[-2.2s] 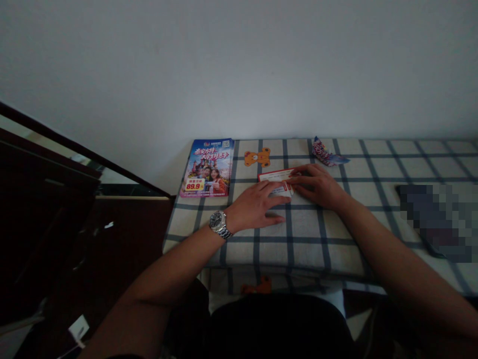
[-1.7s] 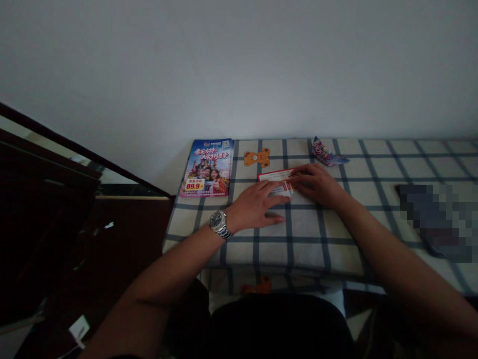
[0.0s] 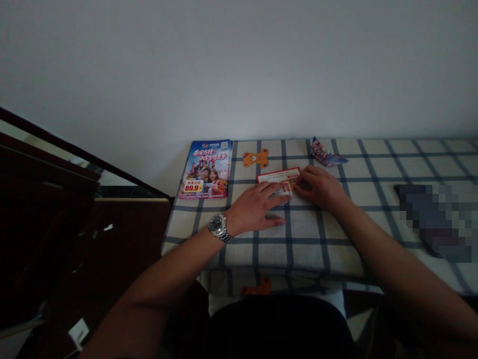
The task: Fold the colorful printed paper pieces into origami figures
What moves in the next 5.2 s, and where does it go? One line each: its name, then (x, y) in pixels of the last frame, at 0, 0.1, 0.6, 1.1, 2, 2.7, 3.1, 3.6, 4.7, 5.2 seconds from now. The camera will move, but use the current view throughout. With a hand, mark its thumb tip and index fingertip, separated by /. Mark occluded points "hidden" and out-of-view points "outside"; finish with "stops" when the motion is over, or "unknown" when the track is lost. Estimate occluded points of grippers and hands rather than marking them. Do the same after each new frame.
right hand: (296, 186)/(298, 187) (296, 185)/(299, 186) (303, 173)/(307, 177) (298, 182)/(301, 182) (303, 175)/(307, 178) (294, 181)/(295, 181) (294, 177)/(295, 179) (292, 183)/(293, 183) (291, 196)/(288, 185) (289, 194)/(289, 184)

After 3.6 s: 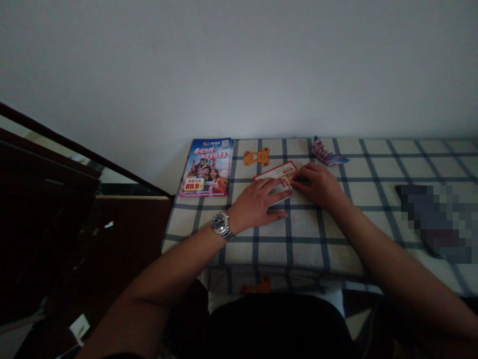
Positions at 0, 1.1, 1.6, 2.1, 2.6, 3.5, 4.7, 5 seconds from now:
right hand: (293, 182)/(294, 182) (292, 196)/(289, 184) (289, 193)/(290, 184) (296, 184)/(295, 182) (294, 179)/(296, 181) (300, 169)/(303, 172) (295, 183)/(292, 182) (294, 187)/(291, 188)

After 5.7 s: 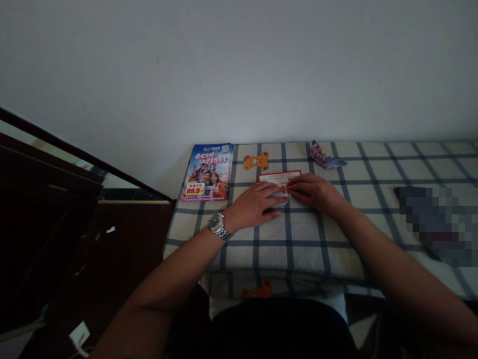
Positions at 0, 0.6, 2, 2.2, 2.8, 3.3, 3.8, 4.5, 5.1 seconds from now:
left hand: (281, 214)/(290, 200) (272, 207)/(282, 203) (272, 195)/(275, 183) (273, 193)/(275, 183) (272, 191)/(275, 183) (274, 192)/(275, 182) (277, 201)/(282, 191) (278, 205)/(285, 190) (279, 208)/(285, 192)
right hand: (293, 193)/(288, 193) (293, 194)/(286, 194) (284, 202)/(276, 198) (285, 205)/(276, 201) (285, 207)/(278, 205) (285, 208)/(274, 204) (290, 201)/(281, 198) (290, 195)/(281, 190) (289, 195)/(281, 188)

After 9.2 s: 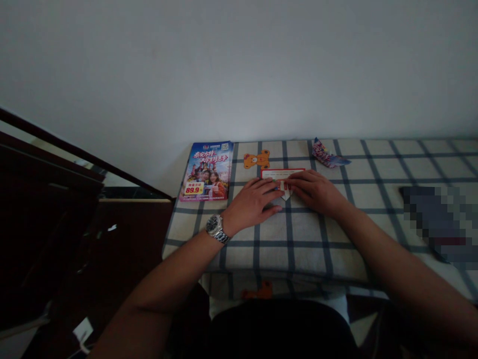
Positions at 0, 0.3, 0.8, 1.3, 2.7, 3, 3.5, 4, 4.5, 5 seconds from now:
white folded paper with red border: (283, 182) (283, 181) (283, 182) (283, 182) (283, 182) (283, 182) (280, 180) (277, 180) (276, 187) (275, 190)

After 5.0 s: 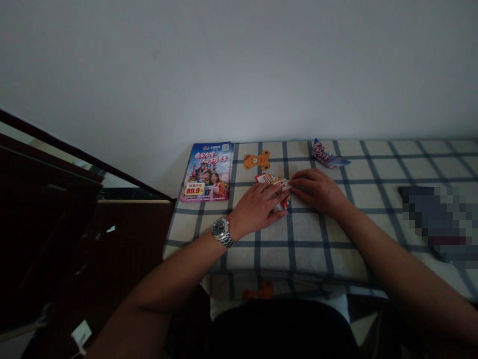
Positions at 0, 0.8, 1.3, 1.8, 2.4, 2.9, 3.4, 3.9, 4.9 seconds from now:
white folded paper with red border: (275, 190) (279, 196) (283, 195) stops
left hand: (287, 214)/(289, 194) (286, 214)/(291, 197) (284, 213)/(290, 198) (282, 210)/(286, 200) (281, 209)/(284, 200) (281, 209)/(286, 198) (281, 211)/(289, 197) (280, 209)/(287, 197) (279, 208)/(287, 194)

